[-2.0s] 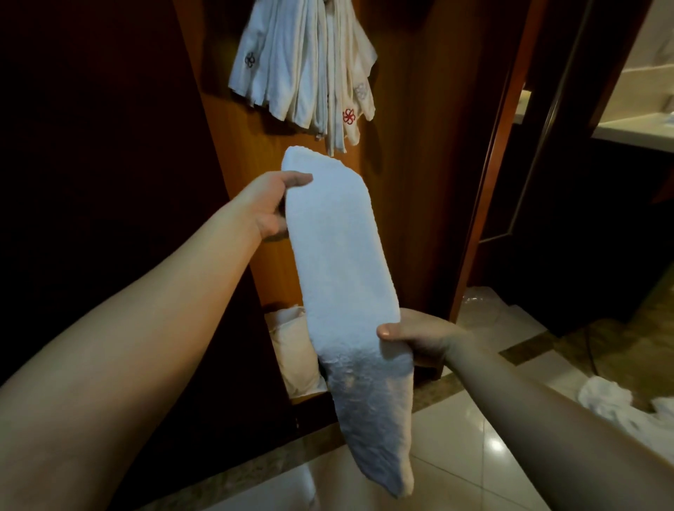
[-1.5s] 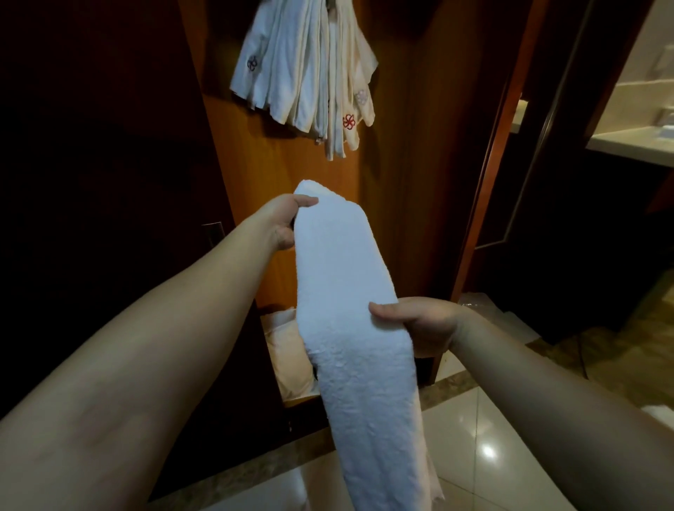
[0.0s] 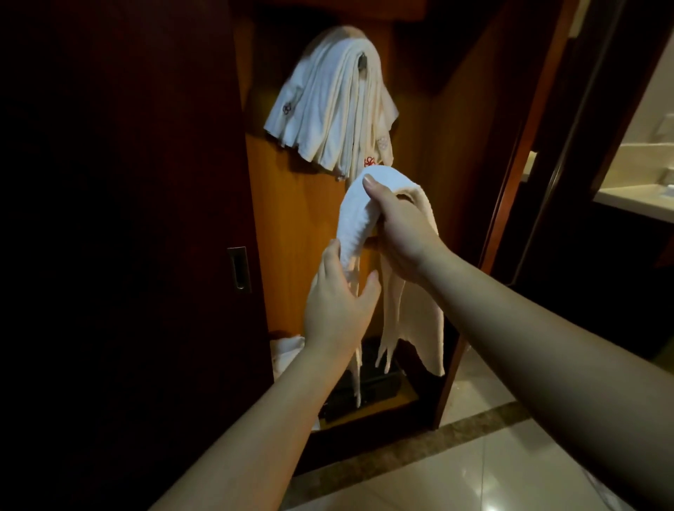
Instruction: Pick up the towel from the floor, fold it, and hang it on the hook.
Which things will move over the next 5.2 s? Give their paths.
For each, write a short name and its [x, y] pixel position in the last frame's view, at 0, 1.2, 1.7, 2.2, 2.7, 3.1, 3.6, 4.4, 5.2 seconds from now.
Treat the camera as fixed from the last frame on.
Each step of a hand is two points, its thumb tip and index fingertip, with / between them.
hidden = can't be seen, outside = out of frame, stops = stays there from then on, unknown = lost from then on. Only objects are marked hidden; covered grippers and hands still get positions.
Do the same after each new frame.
white towel with red flower: [388, 190] [412, 234] [408, 230] [389, 256] [396, 271] [400, 244] [363, 196] [410, 94] [360, 19]
left hand: [373, 269]/[335, 234] [278, 265]/[278, 264] [284, 291]/[290, 274] [244, 265]/[262, 257] [273, 305]/[268, 323] [321, 374]/[311, 352] [373, 253]/[392, 249] [364, 90]/[366, 104] outside/[339, 25]
right hand: [361, 176]/[356, 194] [461, 182]/[458, 206] [488, 183]/[497, 182] [485, 226]/[480, 227] [488, 231]/[468, 229] [454, 199]/[429, 205] [378, 137]/[361, 165] [439, 78]/[427, 95] [390, 1]/[386, 23]

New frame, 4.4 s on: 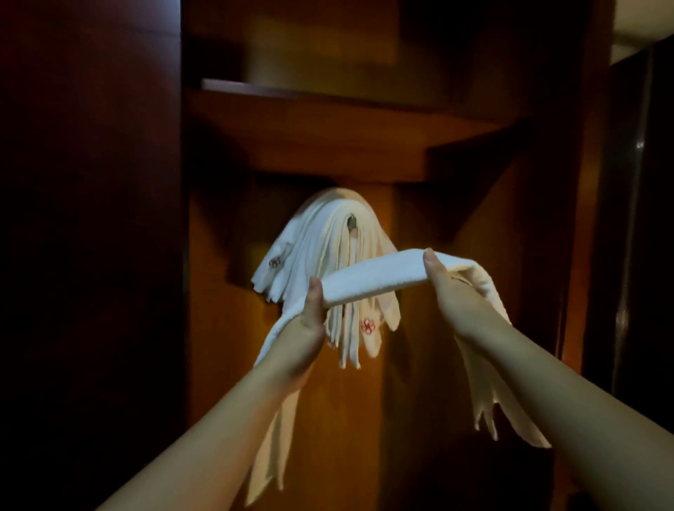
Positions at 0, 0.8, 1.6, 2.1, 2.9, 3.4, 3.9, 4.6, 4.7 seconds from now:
white towel with red flower: [390, 272] [349, 181] [335, 186] [332, 183] [324, 185] [318, 192] [321, 193] [327, 196] [327, 196]
left hand: [319, 273]/[336, 278] [324, 164]/[326, 187] [315, 182]/[317, 190] [308, 181]/[307, 184] [270, 199]/[279, 206] [268, 240]/[270, 250] [285, 261]/[295, 264] [299, 298]/[293, 299] [310, 307]/[305, 306]
right hand: [429, 253]/[419, 267] [377, 168]/[377, 184] [356, 182]/[351, 185] [362, 175]/[352, 180] [386, 180]/[370, 193] [383, 236]/[375, 240] [377, 247]/[369, 252] [395, 304]/[398, 311] [398, 317]/[403, 320]

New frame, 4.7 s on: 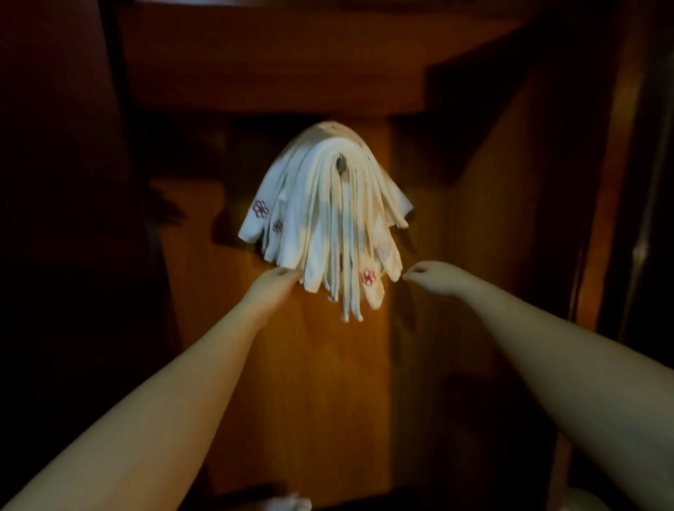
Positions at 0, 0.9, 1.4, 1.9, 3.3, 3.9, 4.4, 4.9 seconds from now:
left hand: [302, 268]/[297, 268] outside outside outside outside outside outside outside
right hand: [401, 273]/[407, 275] outside outside outside outside outside outside outside

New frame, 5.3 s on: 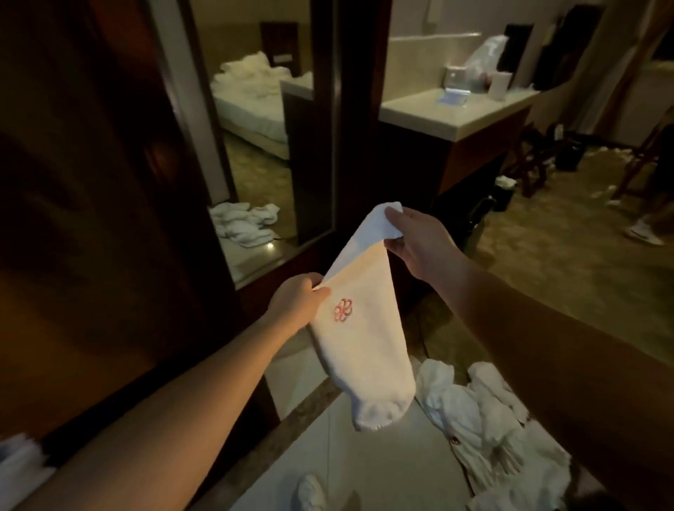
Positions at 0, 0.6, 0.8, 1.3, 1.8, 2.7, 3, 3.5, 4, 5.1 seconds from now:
white towel with red flower: [363, 327] [42, 413] outside outside outside hidden hidden hidden hidden hidden
left hand: [327, 287]/[326, 290] outside outside unknown
right hand: [387, 213]/[386, 211] [146, 176]/[174, 172] [20, 181]/[58, 190] outside outside unknown

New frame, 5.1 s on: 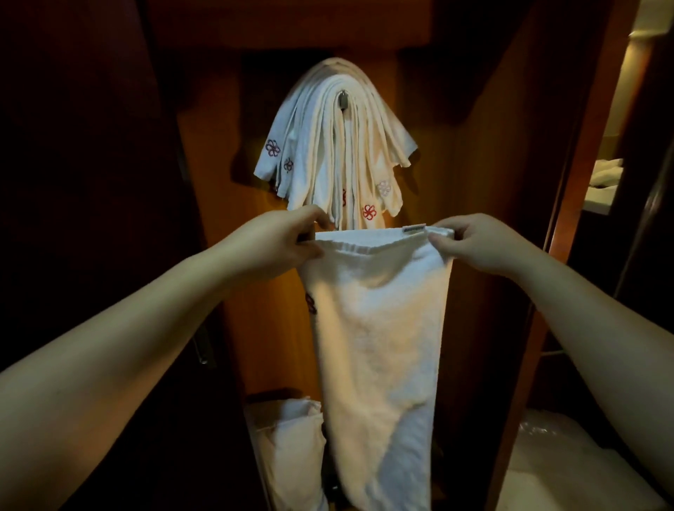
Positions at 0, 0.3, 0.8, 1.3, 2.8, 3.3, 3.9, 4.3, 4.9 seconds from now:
white towel with red flower: [379, 369] [346, 375] [389, 369] [378, 355] [342, 383] [356, 413] [363, 444] [360, 462] [367, 445]
left hand: [323, 248]/[328, 224] [320, 243]/[329, 224] [326, 250]/[309, 255] [285, 217]/[295, 222] [300, 241]/[313, 251] [311, 320]/[315, 320] [323, 361]/[333, 369] [339, 395]/[355, 415] [376, 404]/[380, 362]
right hand: [426, 234]/[419, 242] [420, 256]/[423, 265] [429, 223]/[419, 235] [440, 200]/[426, 200] [407, 289]/[397, 279] [405, 301]/[382, 298] [412, 361]/[402, 362] [379, 382]/[370, 377] [368, 367]/[358, 353]

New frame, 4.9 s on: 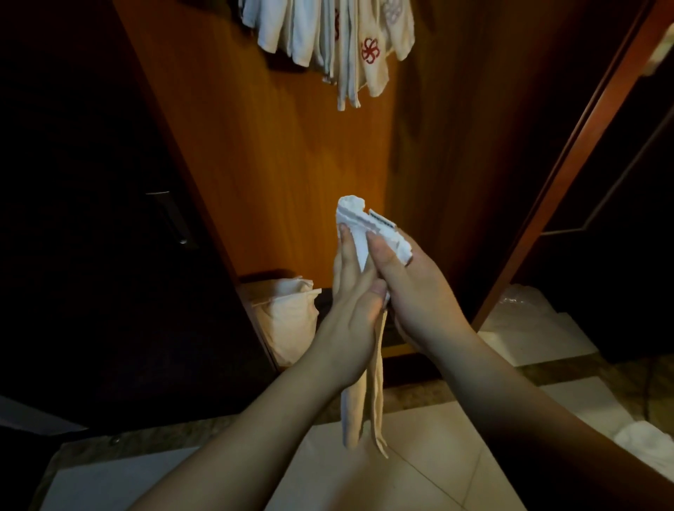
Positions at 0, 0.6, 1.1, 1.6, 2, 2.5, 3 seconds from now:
white towel with red flower: [369, 316] [373, 268] [366, 270] [348, 262] [405, 250] [391, 246] [419, 154]
left hand: [381, 275]/[386, 229] [360, 201]/[371, 187] [349, 125]/[348, 136] [309, 70]/[303, 86] [299, 41]/[301, 68] [322, 63]/[337, 91] [343, 139]/[401, 189]
right hand: [373, 234]/[358, 220] [386, 117]/[357, 92] [409, 190]/[356, 219] [368, 289]/[340, 272] [440, 195]/[387, 215] [452, 220]/[392, 226] outside/[440, 23]

